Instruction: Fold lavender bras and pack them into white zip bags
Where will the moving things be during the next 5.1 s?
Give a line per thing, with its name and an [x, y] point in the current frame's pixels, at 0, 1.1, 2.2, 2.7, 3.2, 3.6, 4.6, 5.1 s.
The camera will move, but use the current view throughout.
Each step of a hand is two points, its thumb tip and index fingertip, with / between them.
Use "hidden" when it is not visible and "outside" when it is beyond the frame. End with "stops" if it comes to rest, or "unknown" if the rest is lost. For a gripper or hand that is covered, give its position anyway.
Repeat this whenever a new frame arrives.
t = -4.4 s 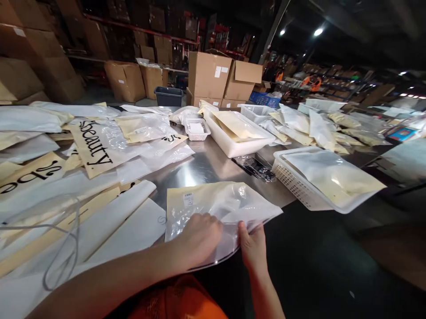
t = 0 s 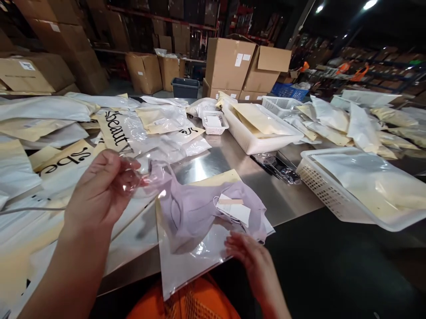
white and cream zip bag: [200, 244] [200, 244] [200, 244] [200, 244] [203, 217] [199, 213] [211, 200] [228, 211]
lavender bra: [210, 208] [215, 217] [216, 213] [216, 206] [262, 227] [308, 264] [229, 268] hidden
right hand: [243, 233]/[233, 234] [248, 193]/[237, 180] [236, 235]/[233, 227] [226, 198]/[221, 201] [267, 206]/[262, 209] [298, 235]/[305, 241] [237, 269]/[235, 263] unknown

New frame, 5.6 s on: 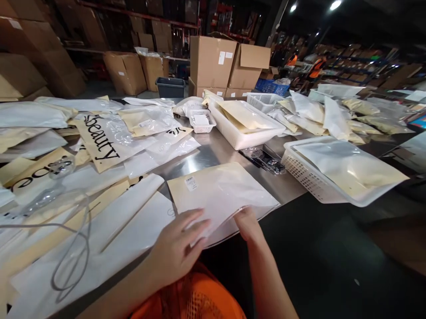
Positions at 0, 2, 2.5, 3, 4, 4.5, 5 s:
white and cream zip bag: [223, 197] [312, 114] hidden hidden hidden hidden hidden
white zip bag with beauty logo: [163, 142] [163, 142] [171, 140] [212, 176] [197, 195] [196, 200] [215, 198]
right hand: [231, 204]/[230, 205] [264, 124]/[269, 124] [166, 135]/[165, 141] [243, 173]/[243, 174] [259, 205]/[244, 209] [249, 216]/[244, 207] [262, 199]/[268, 198]

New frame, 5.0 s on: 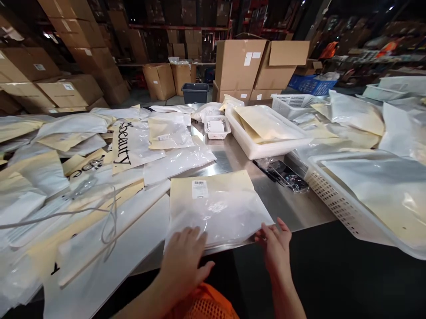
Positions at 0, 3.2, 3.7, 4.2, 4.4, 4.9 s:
white zip bag with beauty logo: [216, 209] hidden [223, 199] [240, 215] [238, 215] [229, 217]
lavender bra: hidden hidden [210, 233] [247, 229] [237, 221] hidden
left hand: [199, 251]/[199, 239] [163, 207]/[168, 185] [206, 188]/[203, 192] [208, 208]/[209, 213] [202, 199]/[204, 204] [199, 234]/[189, 231]

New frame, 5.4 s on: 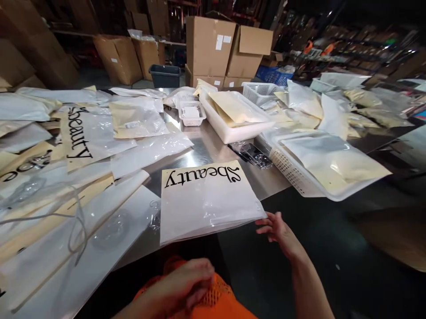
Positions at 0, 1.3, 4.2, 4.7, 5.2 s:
white zip bag with beauty logo: [208, 200] [201, 191] hidden hidden hidden
white zip bag with barcode label: [152, 153] [152, 153] [153, 188] [191, 191] [199, 198]
left hand: [215, 265]/[210, 281] [150, 185]/[148, 181] [145, 226]/[164, 236] [106, 230]/[103, 247] [180, 199]/[183, 200]
right hand: [272, 209]/[259, 218] [252, 177]/[251, 178] [176, 201]/[184, 217] [224, 197]/[228, 212] [223, 198]/[226, 216]

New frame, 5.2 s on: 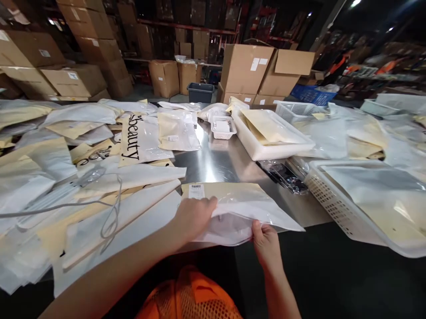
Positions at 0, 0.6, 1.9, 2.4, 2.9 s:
white zip bag with barcode label: [233, 211] [231, 211] [223, 201] [213, 189] [207, 212]
lavender bra: [230, 228] [221, 200] [213, 192] [211, 202] [207, 217]
left hand: [208, 208]/[210, 210] [214, 194]/[213, 188] [223, 215]/[233, 205] [199, 219]/[198, 225] [171, 220]/[174, 228]
right hand: [253, 217]/[252, 238] [225, 221]/[223, 217] [200, 181]/[206, 180] unknown

